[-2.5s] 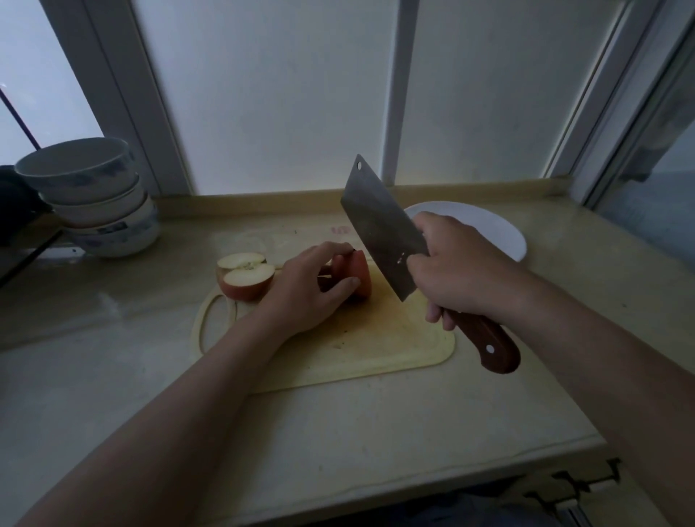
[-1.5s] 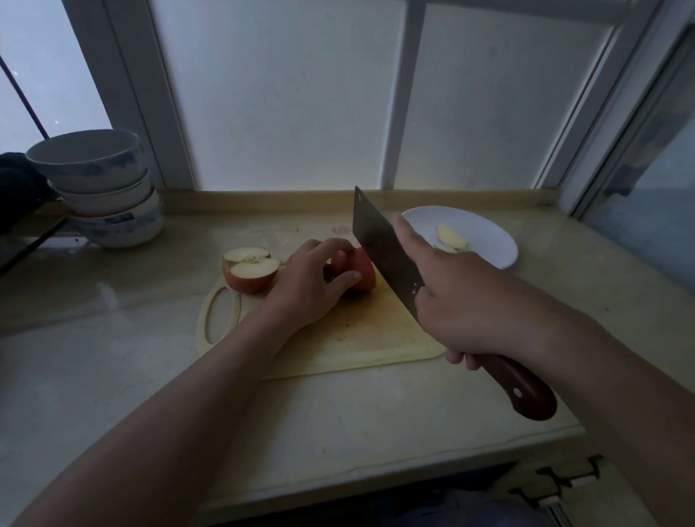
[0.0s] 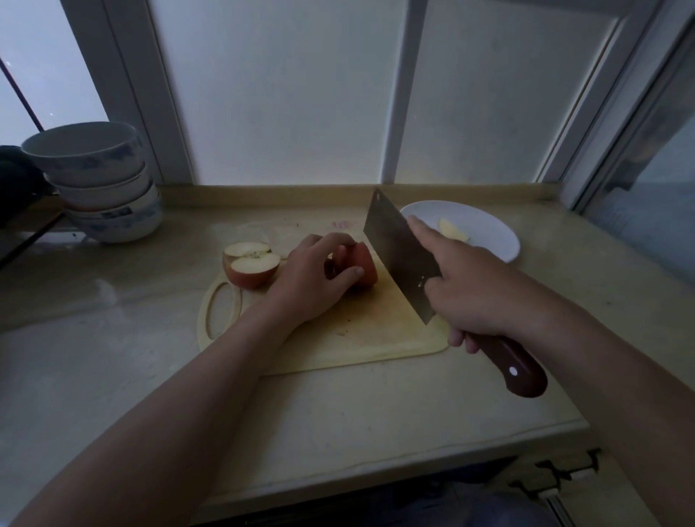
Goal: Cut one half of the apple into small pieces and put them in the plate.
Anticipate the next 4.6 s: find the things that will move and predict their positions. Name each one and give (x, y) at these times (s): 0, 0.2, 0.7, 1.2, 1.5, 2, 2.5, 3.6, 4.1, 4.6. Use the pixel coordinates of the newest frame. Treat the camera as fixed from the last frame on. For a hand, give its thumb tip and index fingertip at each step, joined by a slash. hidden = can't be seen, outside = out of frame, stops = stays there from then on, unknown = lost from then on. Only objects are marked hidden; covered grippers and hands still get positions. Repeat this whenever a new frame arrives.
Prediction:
cleaver with brown handle: (408, 264) (404, 254) (399, 252) (401, 254) (408, 264) (401, 262) (402, 272) (387, 281) (393, 298) (401, 299)
right hand: (435, 281)/(406, 202) (430, 271)/(404, 192) (424, 271)/(398, 191) (429, 272)/(401, 192) (433, 280)/(401, 199) (426, 284)/(390, 205) (430, 296)/(387, 212) (414, 296)/(375, 224) (420, 311)/(381, 240) (427, 317)/(390, 242)

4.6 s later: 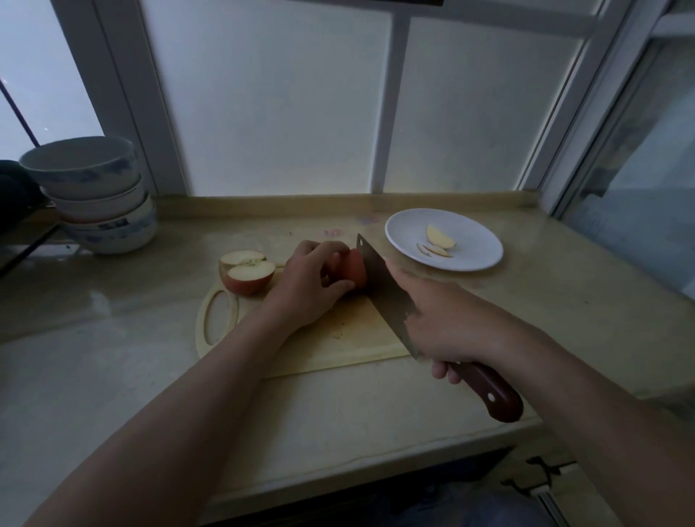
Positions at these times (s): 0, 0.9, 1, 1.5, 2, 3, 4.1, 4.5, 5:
cleaver with brown handle: (392, 301) (380, 259) (380, 257) (379, 260) (388, 275) (375, 275) (371, 295) (386, 262) (375, 252)
right hand: (417, 318)/(380, 248) (406, 282)/(380, 205) (407, 281)/(380, 202) (406, 283)/(377, 206) (414, 296)/(377, 217) (401, 293)/(363, 222) (393, 306)/(360, 240) (410, 286)/(386, 211) (400, 277)/(379, 201)

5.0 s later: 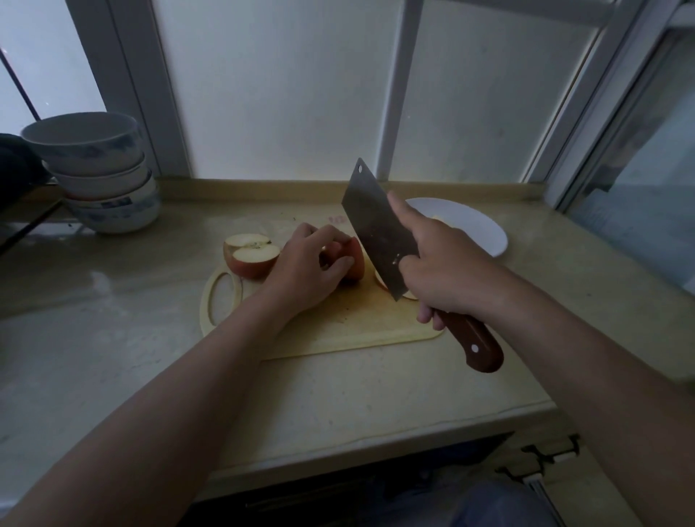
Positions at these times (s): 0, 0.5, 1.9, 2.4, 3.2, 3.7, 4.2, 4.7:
cleaver with brown handle: (383, 237) (383, 241) (384, 246) (384, 256) (367, 272) (380, 280) (380, 277) (376, 237)
right hand: (408, 262)/(388, 185) (409, 264)/(387, 186) (411, 268)/(384, 189) (410, 275)/(378, 197) (390, 291)/(359, 221) (404, 292)/(374, 227) (403, 294)/(374, 227) (403, 260)/(378, 185)

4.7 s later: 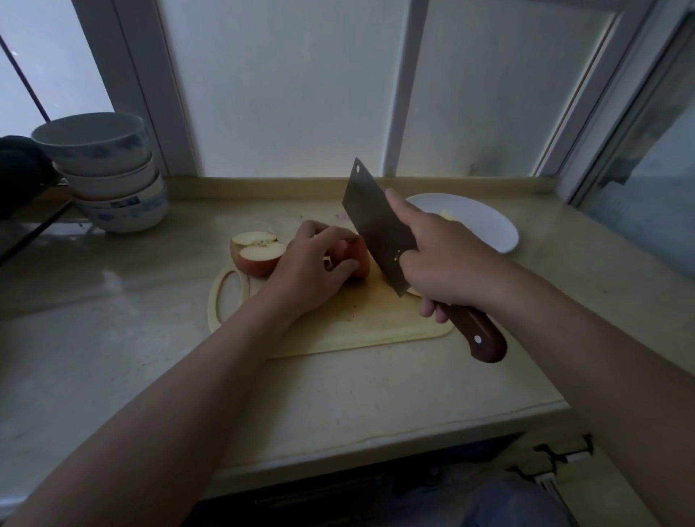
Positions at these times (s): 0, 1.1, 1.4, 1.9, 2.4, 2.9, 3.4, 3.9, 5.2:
cleaver with brown handle: (383, 234) (392, 246) (386, 251) (377, 269) (384, 276) (383, 277) (392, 274) (394, 254) (397, 256)
red apple half: (350, 256) (350, 257) (350, 257) (350, 257) (350, 258) (344, 250) (351, 259) (347, 274) (340, 278)
left hand: (354, 262)/(356, 235) (352, 260)/(355, 233) (353, 259)/(356, 231) (353, 259)/(356, 233) (354, 260)/(355, 234) (355, 267)/(349, 230) (364, 256)/(351, 233) (348, 251)/(342, 243) (354, 270)/(347, 274)
right hand: (411, 257)/(385, 181) (420, 267)/(392, 188) (413, 270)/(380, 196) (396, 283)/(367, 216) (407, 289)/(373, 222) (410, 291)/(375, 224) (415, 287)/(390, 221) (414, 272)/(396, 220) (415, 279)/(406, 226)

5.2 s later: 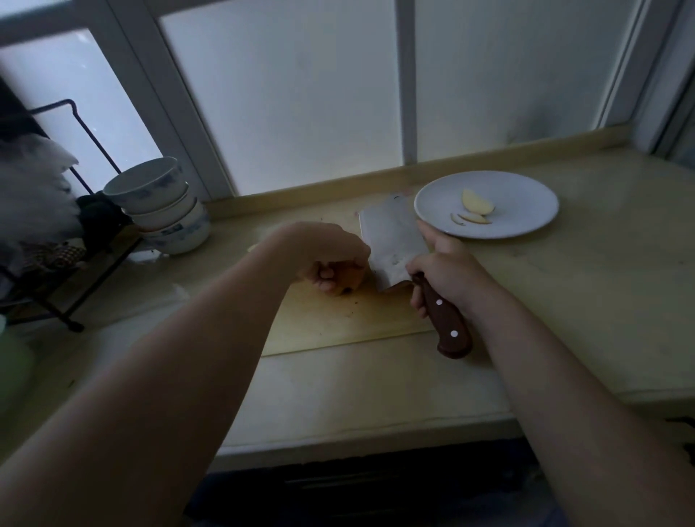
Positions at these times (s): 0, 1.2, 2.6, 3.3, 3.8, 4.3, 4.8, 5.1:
cleaver with brown handle: (395, 249) (387, 246) (381, 249) (385, 241) (382, 244) (380, 248) (371, 249) (364, 248)
right hand: (413, 270)/(405, 216) (402, 252)/(391, 209) (392, 265)/(391, 213) (402, 257)/(395, 204) (400, 261)/(401, 199) (397, 267)/(397, 204) (382, 271)/(384, 208) (372, 272)/(377, 214)

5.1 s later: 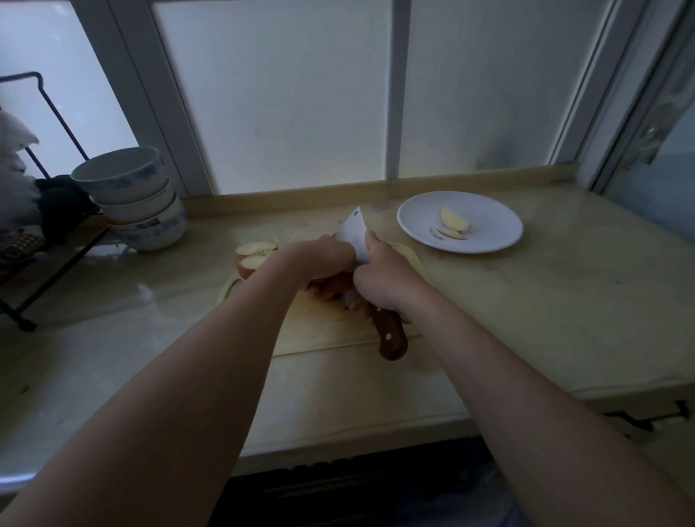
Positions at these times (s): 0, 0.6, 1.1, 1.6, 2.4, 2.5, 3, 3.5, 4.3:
cleaver with brown handle: (357, 254) (360, 271) (388, 255) (381, 253) (379, 259) (377, 258) (369, 257) (355, 260) (375, 252)
left hand: (345, 270)/(342, 288) (350, 268)/(339, 281) (338, 274)/(343, 290) (345, 267)/(343, 288) (348, 266)/(343, 284) (344, 266)/(341, 278) (352, 263)/(333, 262) (347, 262)/(332, 266) (342, 261)/(328, 253)
right hand: (366, 277)/(369, 223) (375, 293)/(367, 233) (410, 274)/(394, 230) (404, 272)/(382, 224) (403, 273)/(389, 219) (400, 272)/(390, 217) (389, 274)/(385, 219) (371, 283)/(368, 226) (398, 271)/(390, 212)

